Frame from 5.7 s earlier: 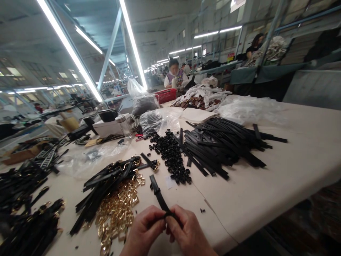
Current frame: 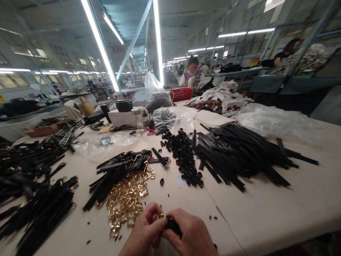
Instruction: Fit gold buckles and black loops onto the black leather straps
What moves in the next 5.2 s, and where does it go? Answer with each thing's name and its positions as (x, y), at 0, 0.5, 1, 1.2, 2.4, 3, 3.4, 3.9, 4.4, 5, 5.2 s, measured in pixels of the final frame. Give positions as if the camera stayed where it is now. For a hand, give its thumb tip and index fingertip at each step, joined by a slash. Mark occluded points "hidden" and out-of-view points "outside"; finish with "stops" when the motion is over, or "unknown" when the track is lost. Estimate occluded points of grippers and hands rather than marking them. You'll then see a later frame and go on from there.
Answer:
black leather strap: (174, 226) (164, 209) (155, 194) (170, 199) (178, 236) (179, 234) (175, 231) (179, 230) (184, 238) (182, 233) (184, 236)
gold buckle: (161, 215) (149, 210) (136, 205) (150, 214) (164, 217) (167, 214) (168, 214) (166, 212) (171, 226) (181, 232) (181, 233)

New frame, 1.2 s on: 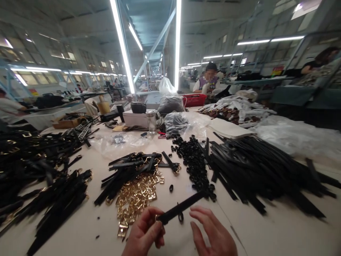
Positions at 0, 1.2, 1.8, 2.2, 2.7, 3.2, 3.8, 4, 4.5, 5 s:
black leather strap: (180, 208) (186, 249) (187, 247) (182, 243) (187, 242) (194, 252) (192, 246) (194, 250) (194, 255) outside
gold buckle: (159, 220) (172, 225) (175, 223) (176, 223) (174, 220) (181, 236) (191, 245) (191, 246) (182, 244) (187, 250)
left hand: (161, 219)/(162, 215) (172, 226)/(171, 233) (176, 225)/(172, 234) (176, 225)/(172, 233) (176, 218)/(171, 224) (184, 232)/(178, 235) (191, 245)/(185, 241) (197, 255)/(186, 246) (181, 235)/(175, 227) (188, 240)/(182, 235)
right hand: (195, 223)/(191, 210) (189, 253)/outside (189, 247)/outside (180, 244)/(181, 252) (192, 246)/(184, 249) (191, 249)/(182, 255) (191, 246)/outside (191, 248)/outside (192, 251)/outside outside

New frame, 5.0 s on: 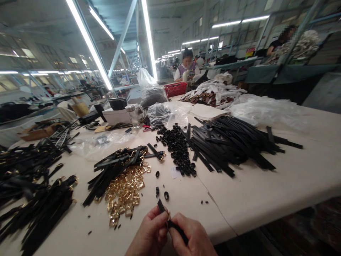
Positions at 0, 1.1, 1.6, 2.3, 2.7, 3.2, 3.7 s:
black leather strap: (176, 227) (168, 221) (168, 215) (179, 241) (179, 229) (171, 208) (183, 221)
gold buckle: (168, 218) (170, 223) (174, 221) (172, 230) (174, 215) (174, 212) (173, 208)
left hand: (168, 211)/(166, 208) (174, 220)/(173, 219) (174, 214)/(176, 220) (180, 224)/(181, 225) (176, 214)/(174, 211) (173, 208)/(171, 204) (172, 204)/(172, 203)
right hand: (172, 228)/(171, 236) (170, 235)/(171, 241) (175, 231)/(169, 226) (177, 230)/(172, 235) (181, 228)/(176, 223) (180, 217)/(178, 221) (179, 217)/(174, 215)

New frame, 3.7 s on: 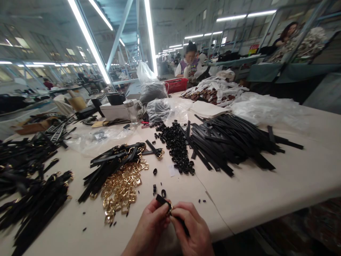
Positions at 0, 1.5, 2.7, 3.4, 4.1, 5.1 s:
black leather strap: (180, 221) hidden (161, 230) (157, 223) (167, 230) (165, 232)
gold buckle: (170, 208) hidden (154, 220) (158, 223) (162, 226) (167, 239)

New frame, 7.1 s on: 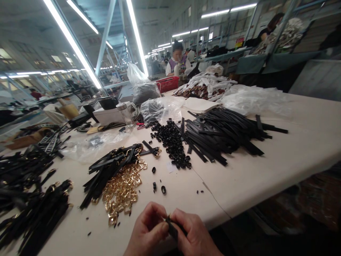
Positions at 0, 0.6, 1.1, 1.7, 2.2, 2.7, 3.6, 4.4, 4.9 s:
black leather strap: (173, 230) (170, 224) (176, 195) (181, 185) (178, 180) (171, 182) (169, 186) (164, 205) (170, 202)
gold buckle: (167, 220) (167, 221) (171, 205) (176, 204) hidden hidden hidden hidden hidden
black loop: (164, 190) (164, 190) (164, 190) (164, 190) (164, 190) (164, 190) (164, 190) (164, 190) (157, 181)
black loop: (155, 187) (155, 187) (155, 187) (155, 187) (161, 189) (169, 192) (177, 201) hidden hidden
left hand: (167, 222)/(164, 219) (171, 223)/(166, 227) (170, 204)/(170, 206) (176, 203)/(176, 206) (163, 190)/(164, 194) (170, 191)/(168, 197) (173, 201)/(177, 198) (158, 199)/(158, 198) (153, 186)/(159, 185)
right hand: (168, 223)/(173, 236) (174, 219)/(180, 225) (170, 217)/(168, 202) (179, 196)/(173, 199) (179, 192)/(178, 199) (175, 195)/(175, 203) (174, 202)/(170, 205) (171, 222)/(165, 222) unknown

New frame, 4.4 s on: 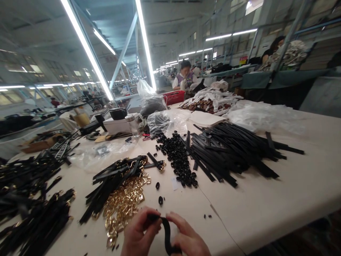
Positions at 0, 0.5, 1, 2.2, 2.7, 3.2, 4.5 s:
black leather strap: (167, 229) (173, 226) (179, 223) (176, 239) (168, 228) (164, 224) (164, 222)
black loop: (160, 201) (161, 200) (168, 207) (179, 227) (152, 211) (158, 222) (173, 229)
left hand: (162, 221)/(161, 220) (156, 205)/(162, 204) (168, 209)/(164, 214) (177, 228)/(174, 226) (152, 205)/(150, 205) (163, 218)/(162, 215) (170, 221)/(171, 222)

